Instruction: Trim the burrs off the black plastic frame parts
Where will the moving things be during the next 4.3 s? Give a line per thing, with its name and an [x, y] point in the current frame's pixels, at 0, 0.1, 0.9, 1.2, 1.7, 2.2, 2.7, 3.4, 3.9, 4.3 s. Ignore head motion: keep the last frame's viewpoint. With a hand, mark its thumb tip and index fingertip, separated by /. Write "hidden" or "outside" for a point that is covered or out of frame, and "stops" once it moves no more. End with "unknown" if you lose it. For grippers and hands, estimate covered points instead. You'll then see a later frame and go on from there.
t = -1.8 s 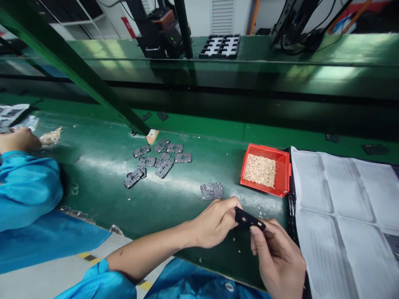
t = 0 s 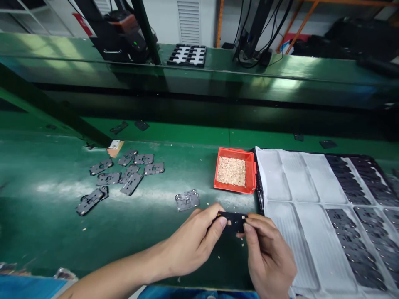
right hand: [247, 228]/[246, 224] [247, 229]/[245, 226] [244, 229]/[240, 226] [245, 231]/[240, 230] [246, 234]/[242, 228] [246, 232]/[243, 225] [246, 232]/[242, 227] [247, 233]/[244, 228] [246, 234]/[246, 229] [248, 225]/[249, 219]

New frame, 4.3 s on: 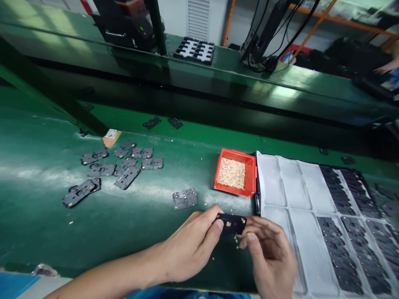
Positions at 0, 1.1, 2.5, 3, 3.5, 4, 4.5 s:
black plastic frame part: [231, 223] [226, 222] [219, 225] [222, 225] [225, 229] [222, 229] [219, 228]
left hand: [222, 221]/[220, 234] [216, 213]/[215, 228] [210, 216]/[214, 232] [212, 220]/[216, 237] [214, 236]/[220, 244] [211, 231]/[216, 242] [210, 219]/[214, 238]
right hand: [247, 229]/[249, 223] [234, 229]/[237, 217] [231, 221]/[229, 220] [233, 220]/[231, 222] [236, 220]/[233, 230] [235, 220]/[231, 226] [231, 225]/[227, 221]

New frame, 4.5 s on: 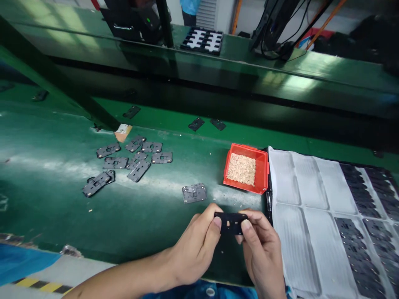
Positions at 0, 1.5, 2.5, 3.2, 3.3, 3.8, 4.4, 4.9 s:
black plastic frame part: [231, 223] [197, 200] [182, 217] [178, 225] [178, 225] [198, 220] [198, 226] [189, 209]
black plastic frame part: [194, 193] [194, 193] [196, 198] [204, 211] [197, 213] [208, 204] [210, 204] [191, 203]
left hand: [223, 214]/[226, 233] [193, 203]/[193, 189] [176, 218]/[171, 219] [175, 225]/[168, 225] [176, 225]/[169, 225] [187, 223]/[184, 227] [192, 227]/[189, 226] [186, 205]/[185, 200]
right hand: [244, 221]/[239, 217] [229, 222]/[221, 214] [205, 201]/[199, 197] [216, 220]/[204, 223] [216, 220]/[203, 223] [215, 213]/[216, 213] [218, 212]/[214, 211] [205, 203]/[198, 200]

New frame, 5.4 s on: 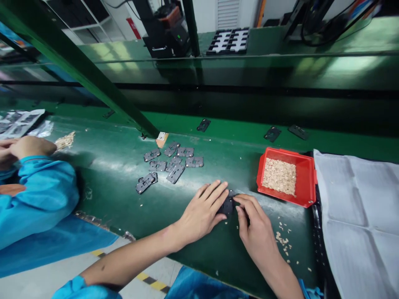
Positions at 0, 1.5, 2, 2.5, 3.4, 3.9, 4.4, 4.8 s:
black plastic frame part: [224, 204] [221, 181] stops
black plastic frame part: [203, 125] [227, 128] [310, 203] [243, 262] [253, 258] [265, 258] [272, 257] [290, 260]
left hand: [224, 213]/[227, 194] [220, 132]/[215, 129] [253, 190]/[244, 193] [251, 233]/[247, 237] [241, 215]/[237, 233] [244, 220]/[240, 235] [247, 221]/[244, 236] [252, 221]/[249, 237]
right hand: [240, 207]/[232, 201] [240, 231]/[241, 234] [276, 231]/[278, 217] [257, 232]/[257, 241] [256, 237]/[253, 239] [261, 237]/[255, 242] [262, 238]/[258, 243] [268, 240]/[264, 244]

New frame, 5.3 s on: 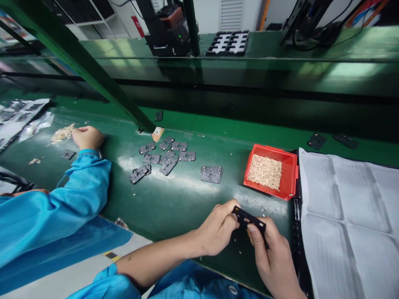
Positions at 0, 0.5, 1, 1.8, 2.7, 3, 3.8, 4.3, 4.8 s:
black plastic frame part: [249, 221] [255, 219] [257, 226] [255, 225] [254, 222] [249, 218] [247, 218] stops
left hand: [237, 217]/[235, 223] [252, 224]/[250, 223] [257, 224]/[245, 238] [257, 222]/[246, 237] [254, 218]/[244, 233] [244, 211]/[237, 225] [237, 209]/[235, 224] [236, 206]/[234, 222] [233, 204]/[230, 222]
right hand: [252, 226]/[249, 230] [264, 224]/[259, 236] [274, 235]/[271, 230] [273, 233]/[267, 232] [272, 230]/[266, 231] [273, 237]/[274, 242] [260, 227]/[254, 209] [257, 225]/[251, 210] [256, 227]/[251, 210]

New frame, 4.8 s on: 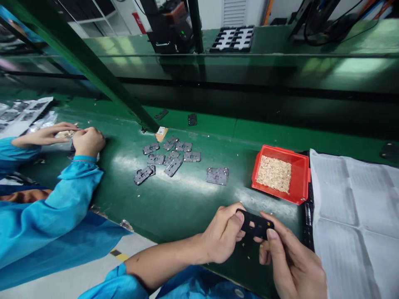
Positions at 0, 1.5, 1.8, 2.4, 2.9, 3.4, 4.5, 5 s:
black plastic frame part: [255, 225] [254, 226] [255, 229] [258, 230] [253, 229] [251, 229] [219, 189] [219, 189]
black plastic frame part: [161, 115] [161, 115] [161, 115] [161, 115] [161, 115] [161, 115] [161, 115] [204, 116]
left hand: [244, 209]/[240, 227] [242, 213]/[241, 235] [244, 217]/[244, 237] [246, 229]/[250, 242] [242, 216]/[239, 236] [238, 214]/[233, 232] [198, 154]/[199, 152] unknown
right hand: [268, 234]/[261, 215] [268, 224]/[257, 224] [268, 223]/[259, 226] [271, 220]/[262, 227] [266, 220]/[256, 222] [260, 225]/[256, 230] [242, 223]/[236, 223] [239, 237]/[232, 233]

